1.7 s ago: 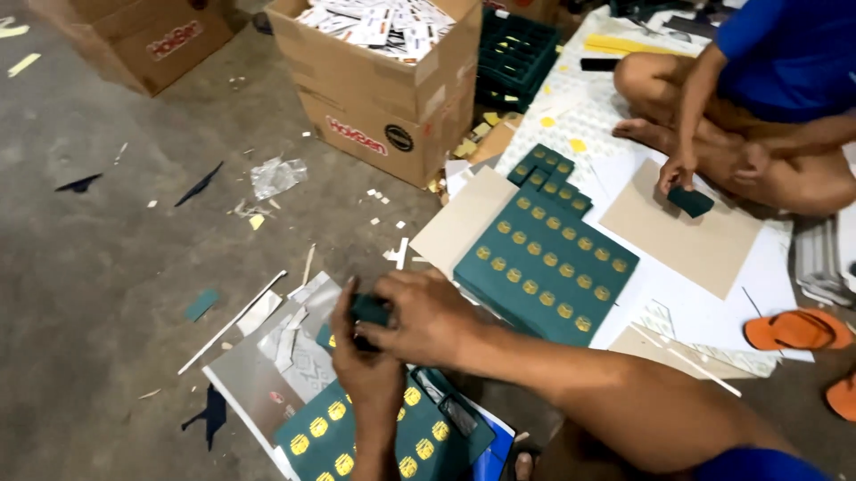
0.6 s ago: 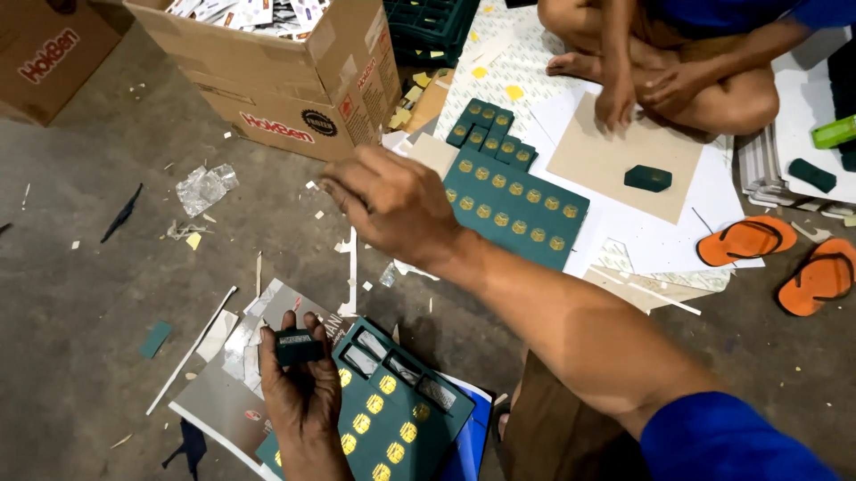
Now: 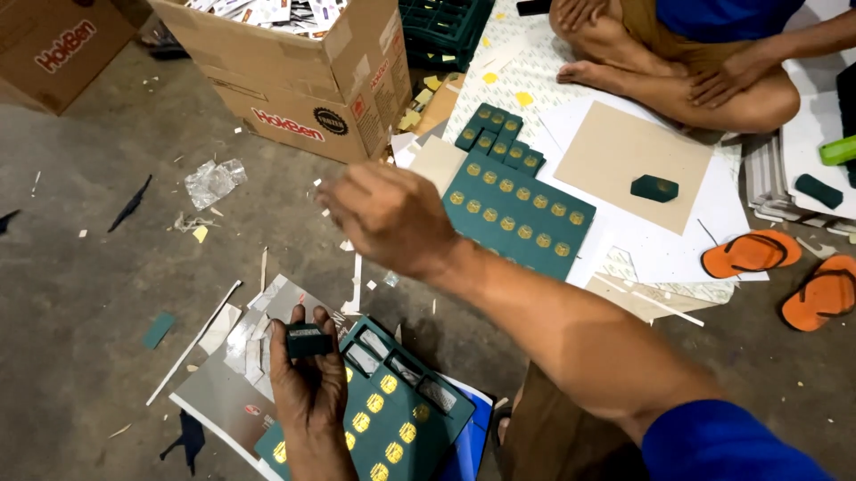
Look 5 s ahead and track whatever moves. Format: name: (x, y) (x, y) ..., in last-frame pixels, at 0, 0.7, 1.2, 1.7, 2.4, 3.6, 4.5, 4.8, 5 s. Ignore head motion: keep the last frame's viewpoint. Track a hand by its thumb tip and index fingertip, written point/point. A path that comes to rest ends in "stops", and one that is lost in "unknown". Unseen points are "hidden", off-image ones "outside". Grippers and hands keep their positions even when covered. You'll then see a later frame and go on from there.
stack of green cards with gold logo: (308, 341) (307, 340) (309, 339) (302, 344) (313, 340) (323, 338) (325, 348) stops
left hand: (273, 323)/(300, 311) (271, 325)/(298, 313) (274, 325)/(305, 310) (268, 328)/(299, 309) (275, 323)/(304, 307) (279, 326)/(331, 316) (290, 321)/(338, 314) (284, 323)/(325, 317) (287, 322)/(324, 323)
right hand: (323, 200)/(332, 191) (348, 188)/(347, 176) (358, 166)/(361, 159) (358, 166)/(362, 160) (327, 275)/(323, 262) (334, 332)/(332, 326) (333, 332)/(322, 312) (332, 331)/(319, 316) (331, 332)/(327, 321)

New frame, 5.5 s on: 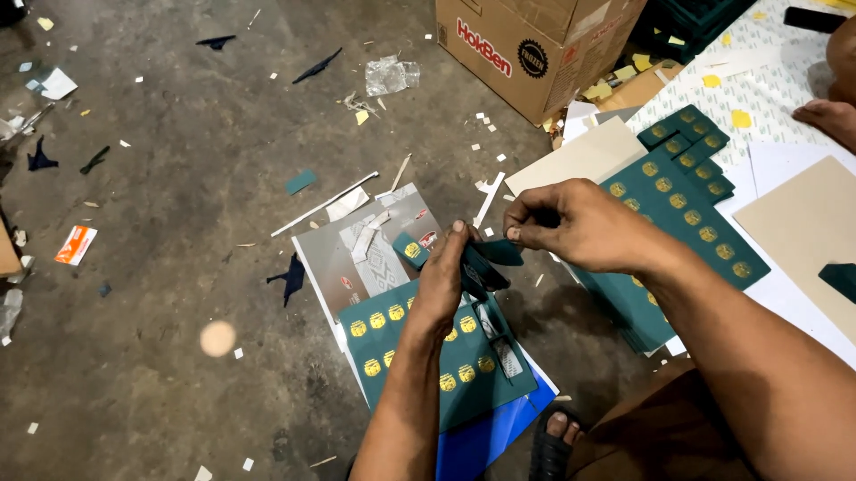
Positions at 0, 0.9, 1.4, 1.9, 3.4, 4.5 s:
stack of green cards with gold logo: (486, 265) (480, 268) (442, 266) (433, 264) (456, 247) (452, 250)
left hand: (457, 223)/(479, 241) (455, 221)/(482, 241) (426, 224)/(463, 232) (408, 254)/(411, 227) (420, 220)/(449, 224) (420, 223)/(468, 238)
right hand: (513, 236)/(515, 235) (512, 209)/(519, 204) (549, 199)/(550, 192) (448, 256)/(439, 266) (470, 267)/(470, 232) (470, 258)/(465, 247)

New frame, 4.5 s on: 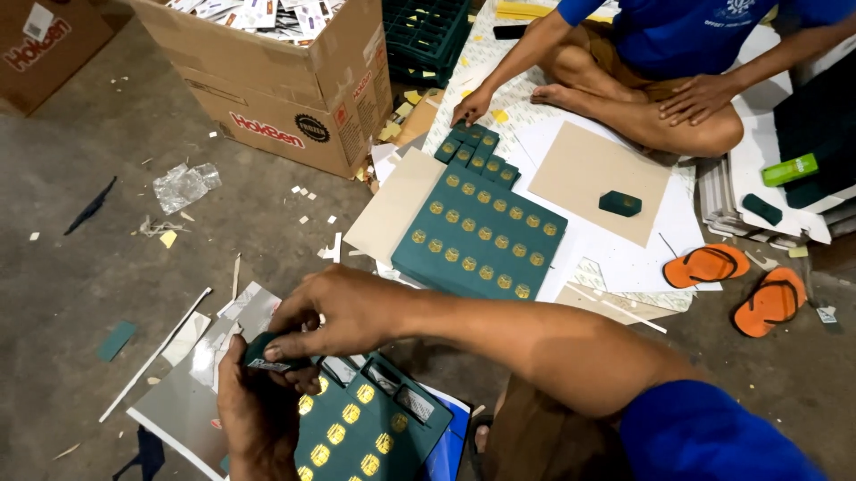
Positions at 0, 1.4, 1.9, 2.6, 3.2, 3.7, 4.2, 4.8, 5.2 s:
stack of green cards with gold logo: (272, 354) (298, 367) (295, 371) (297, 369) (306, 339) (282, 342) (290, 345) (292, 320) (295, 326)
left hand: (233, 339)/(293, 328) (254, 343)/(308, 354) (256, 343)/(307, 350) (256, 341)/(308, 346) (263, 325)/(293, 327) (263, 328)/(274, 317) (252, 334)/(278, 315) (349, 332)/(261, 291) (342, 326)/(272, 293)
right hand: (276, 362)/(277, 348) (326, 304)/(328, 307) (329, 300)/(321, 301) (331, 299)/(321, 303) (308, 330)/(310, 321) (301, 348)/(314, 327) (297, 352)/(323, 335) (293, 334)/(325, 320) (297, 343)/(328, 323)

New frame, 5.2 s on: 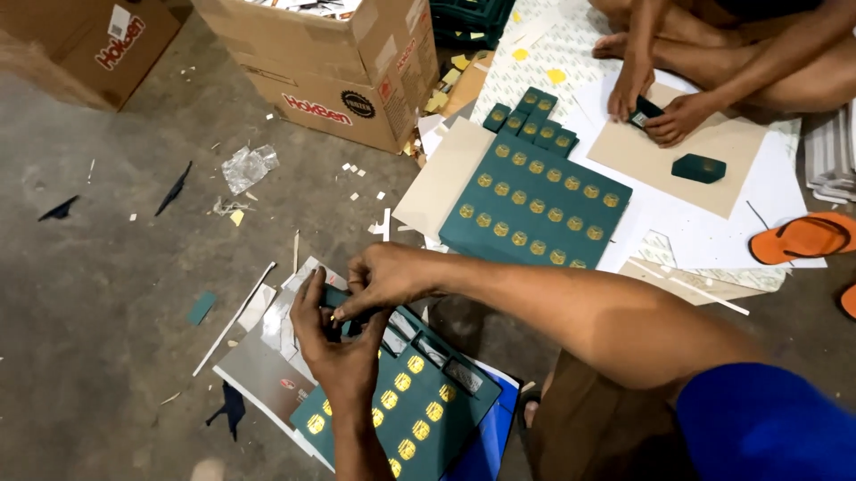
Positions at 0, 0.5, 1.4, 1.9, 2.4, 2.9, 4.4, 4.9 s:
stack of green cards with gold logo: (341, 303) (332, 301) (321, 304) (325, 305) (328, 296) (334, 245) (328, 321) (327, 326)
left hand: (385, 304)/(318, 273) (378, 310)/(330, 275) (378, 314)/(317, 282) (383, 314)/(324, 282) (388, 320)/(286, 282) (312, 315)/(263, 301) (356, 395)/(350, 393) (356, 393)/(350, 389)
right hand: (344, 319)/(373, 301) (347, 322)/(373, 302) (342, 325)/(366, 306) (347, 330)/(365, 306) (347, 323)/(368, 302) (347, 277)/(372, 259) (336, 335)/(340, 320) (333, 341)/(334, 324)

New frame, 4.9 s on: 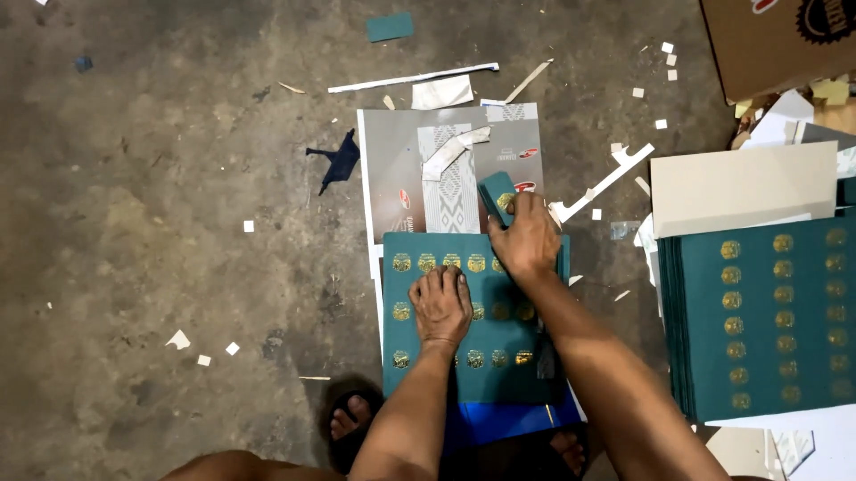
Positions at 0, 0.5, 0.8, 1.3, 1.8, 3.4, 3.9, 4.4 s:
left hand: (462, 279)/(457, 268) (464, 279)/(457, 269) (470, 282)/(464, 272) (498, 303)/(494, 291) (509, 309)/(507, 297) unknown
right hand: (494, 218)/(514, 207) (497, 222)/(520, 205) (584, 258)/(592, 250) (539, 329)/(551, 308) (516, 318)/(541, 306) (504, 306)/(543, 307) (505, 307)/(542, 307) (515, 311)/(543, 309)

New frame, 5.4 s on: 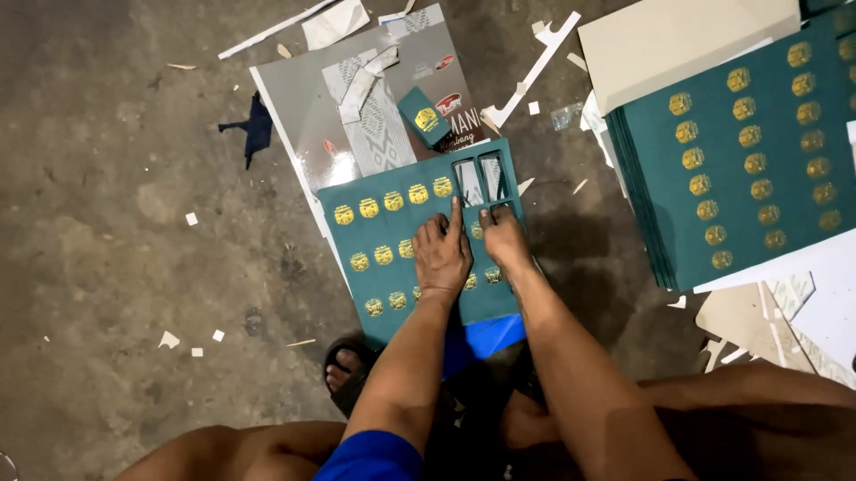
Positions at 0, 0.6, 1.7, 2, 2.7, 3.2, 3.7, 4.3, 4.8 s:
stack of green cards with gold logo: (479, 234) (479, 234) (487, 239) (482, 237) (470, 234) (461, 236) (452, 254) (481, 237) (479, 241)
left hand: (462, 233)/(456, 198) (462, 238)/(457, 199) (463, 233)/(459, 202) (461, 225)/(453, 219) (478, 220)/(465, 226) (464, 224)/(457, 225) (454, 225)/(450, 214) (484, 222)/(472, 217) (467, 228)/(470, 229)
right hand: (484, 210)/(488, 219) (487, 209)/(483, 212) (496, 212)/(482, 214) (481, 216)/(475, 218) (477, 203)/(468, 214) (467, 204)/(471, 206) (466, 241)/(474, 231) (518, 258)/(513, 208) (514, 261)/(515, 209)

